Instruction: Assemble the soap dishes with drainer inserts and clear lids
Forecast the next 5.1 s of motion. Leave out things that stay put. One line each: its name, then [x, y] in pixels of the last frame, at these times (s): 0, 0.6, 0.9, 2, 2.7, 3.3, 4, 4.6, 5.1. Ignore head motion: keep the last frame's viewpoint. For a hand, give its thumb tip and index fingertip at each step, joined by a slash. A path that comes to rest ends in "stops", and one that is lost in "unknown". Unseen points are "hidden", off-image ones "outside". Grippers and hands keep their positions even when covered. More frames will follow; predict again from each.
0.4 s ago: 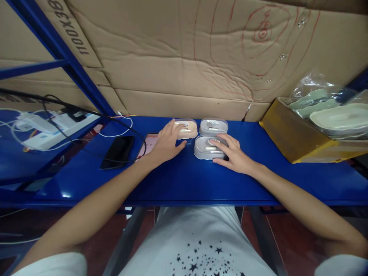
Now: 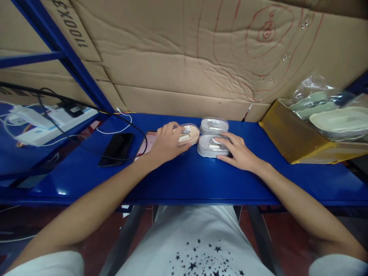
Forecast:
peach slotted soap dish: [186, 136] [186, 139] [185, 142] [201, 164] [214, 150] [214, 146] [216, 145] [215, 144] [203, 160]
clear lid of peach dish: [186, 131] [185, 132] [182, 127] [190, 141] [186, 139] stops
grey slotted soap dish: [214, 147] [215, 149] [234, 145] [243, 141] stops
clear lid of grey dish: [214, 142] [216, 144] [235, 140] [244, 137] stops
left hand: [188, 145]/[184, 131] [190, 142]/[186, 131] [188, 137]/[183, 126] [197, 154]/[202, 147] [203, 181]/[203, 169] [192, 148]/[194, 138] [188, 147]/[187, 132] [197, 184]/[210, 154] [197, 173]/[209, 154]
right hand: [218, 158]/[214, 140] [220, 158]/[215, 141] [233, 152]/[232, 135] [211, 177]/[202, 164] [219, 160]/[219, 156] [219, 160]/[212, 150] [209, 184]/[201, 172] [217, 156]/[214, 141] [209, 181]/[200, 159]

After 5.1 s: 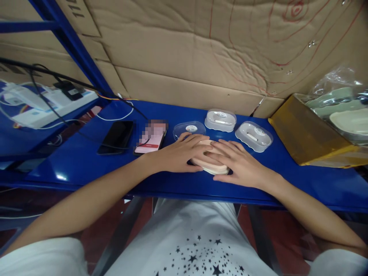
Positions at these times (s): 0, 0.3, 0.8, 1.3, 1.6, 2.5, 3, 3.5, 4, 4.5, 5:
peach slotted soap dish: [208, 156] [209, 152] [208, 155] [210, 155] [211, 156] [207, 149] [208, 148] [207, 145] [185, 124] stops
clear lid of peach dish: [190, 130] [190, 130] [192, 130] [191, 132] [190, 132] [207, 142] [209, 142] [207, 141] [185, 118] stops
cream oval tray of peach dish: [212, 169] [207, 164] hidden hidden hidden hidden hidden hidden hidden hidden hidden
grey slotted soap dish: [254, 137] [254, 137] [254, 137] [254, 137] [254, 137] [254, 137] [254, 137] [254, 137] [248, 138] [229, 149] [219, 158]
clear lid of grey dish: [255, 133] [255, 133] [255, 133] [255, 133] [255, 133] [255, 133] [255, 133] [255, 133] [249, 133] [231, 143] [230, 142]
left hand: [201, 168]/[215, 150] [201, 168]/[215, 145] [191, 141]/[194, 128] [192, 143]/[191, 129] [194, 141]/[188, 119] [211, 157]/[210, 135] [206, 159]/[211, 136] [205, 157]/[210, 135] [195, 141]/[203, 129] [208, 160]/[217, 145] [210, 170]/[218, 141]
right hand: [213, 178]/[205, 154] [216, 171]/[203, 155] [216, 171]/[205, 158] [215, 169]/[207, 147] [215, 170]/[207, 145] [219, 154]/[211, 136] [218, 159]/[212, 135] [220, 153]/[212, 135] [240, 142]/[239, 125] [229, 161]/[223, 134] [229, 157]/[223, 136]

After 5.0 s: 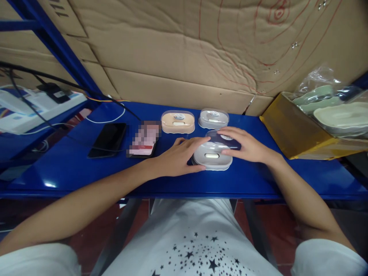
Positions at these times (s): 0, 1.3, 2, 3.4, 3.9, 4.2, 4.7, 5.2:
grey slotted soap dish: [212, 156] [243, 117] [245, 124] [204, 158] [209, 162] [210, 162] [210, 164] [212, 167]
clear lid of grey dish: [223, 140] [239, 138] [236, 138] [235, 138] [232, 142] [235, 139] [221, 142] [222, 141]
cream oval tray of grey dish: [214, 167] [215, 158] [209, 156] [207, 139] [206, 151] [207, 151] [208, 152] [211, 154]
left hand: [205, 168]/[211, 139] [204, 178]/[208, 165] [199, 167]/[201, 157] [204, 154]/[199, 129] [206, 165]/[199, 143] [205, 166]/[201, 141] [205, 168]/[205, 140] [207, 173]/[208, 138]
right hand: [222, 154]/[216, 135] [252, 116]/[248, 119] [228, 142]/[224, 132] [210, 166]/[202, 149] [231, 155]/[225, 133] [233, 151]/[228, 130] [220, 162]/[213, 130] [220, 162]/[215, 129]

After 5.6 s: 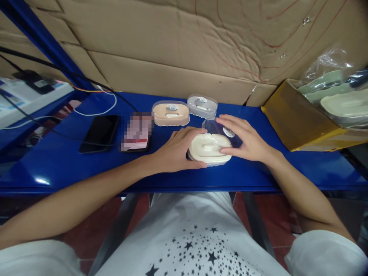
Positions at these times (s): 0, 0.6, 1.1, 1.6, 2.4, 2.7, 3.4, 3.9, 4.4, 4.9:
grey slotted soap dish: [211, 162] [209, 152] [209, 158] [221, 144] [203, 147] [204, 145] [202, 147] [204, 148] stops
clear lid of grey dish: [222, 133] [235, 130] [237, 131] [237, 131] [237, 131] [237, 131] [237, 131] [237, 131] [208, 141] [208, 141]
cream oval tray of grey dish: [210, 148] [199, 129] [194, 129] [191, 147] [201, 162] [203, 161] hidden hidden hidden hidden
left hand: [206, 167]/[208, 132] [200, 141]/[194, 121] [195, 141]/[190, 118] [197, 163]/[200, 130] [196, 165]/[200, 127] [198, 161]/[199, 128] [195, 162]/[198, 131] [195, 162]/[199, 132] [200, 163]/[199, 121] [200, 163]/[201, 124]
right hand: [219, 154]/[215, 119] [228, 139]/[229, 119] [217, 176]/[202, 147] [231, 164]/[218, 133] [207, 166]/[203, 139] [208, 161]/[204, 136] [208, 164]/[199, 143] [239, 144]/[235, 121] [216, 160]/[209, 134] [216, 157]/[209, 133]

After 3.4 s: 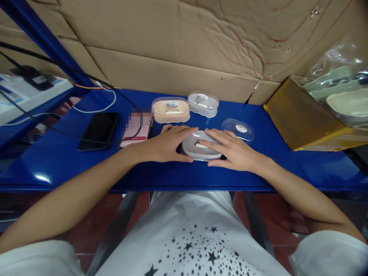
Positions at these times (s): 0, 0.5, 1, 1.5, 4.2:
clear lid of grey dish: [238, 130] [238, 130] [208, 140] [209, 139] [202, 135]
left hand: [195, 161]/[198, 129] [195, 161]/[199, 130] [200, 162]/[200, 120] [200, 162]/[201, 123] [186, 119]/[187, 102]
right hand: [208, 163]/[199, 142] [240, 143]/[236, 120] [217, 159]/[210, 132] [217, 157]/[209, 131] [237, 125]/[234, 115]

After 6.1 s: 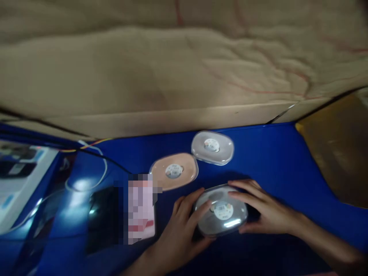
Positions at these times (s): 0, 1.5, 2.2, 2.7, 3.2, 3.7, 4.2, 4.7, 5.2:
peach slotted soap dish: [174, 172] [174, 172] [182, 168] [199, 195] [222, 211] [229, 209] [244, 194] [240, 179] [241, 176]
clear lid of peach dish: [174, 170] [174, 170] [180, 166] [188, 188] [193, 180] [191, 178] [194, 178] [197, 179] [197, 179]
grey slotted soap dish: [221, 212] [230, 231] [239, 221] [270, 231] [276, 241] stops
clear lid of grey dish: [222, 210] [231, 228] [240, 214] [271, 224] [277, 232] stops
left hand: [206, 230]/[211, 203] [208, 226]/[210, 204] [182, 183]/[182, 167] [205, 206]/[193, 176] [203, 192]/[191, 169] [201, 188]/[188, 167] [198, 190]/[194, 168] [200, 192]/[200, 170] [199, 192]/[200, 171]
right hand: [241, 232]/[227, 195] [237, 221]/[228, 191] [243, 199]/[240, 179] [246, 204]/[241, 195] [235, 229]/[223, 216] [246, 226]/[233, 220] [262, 203]/[252, 200] [248, 198]/[241, 186] [246, 195]/[241, 183]

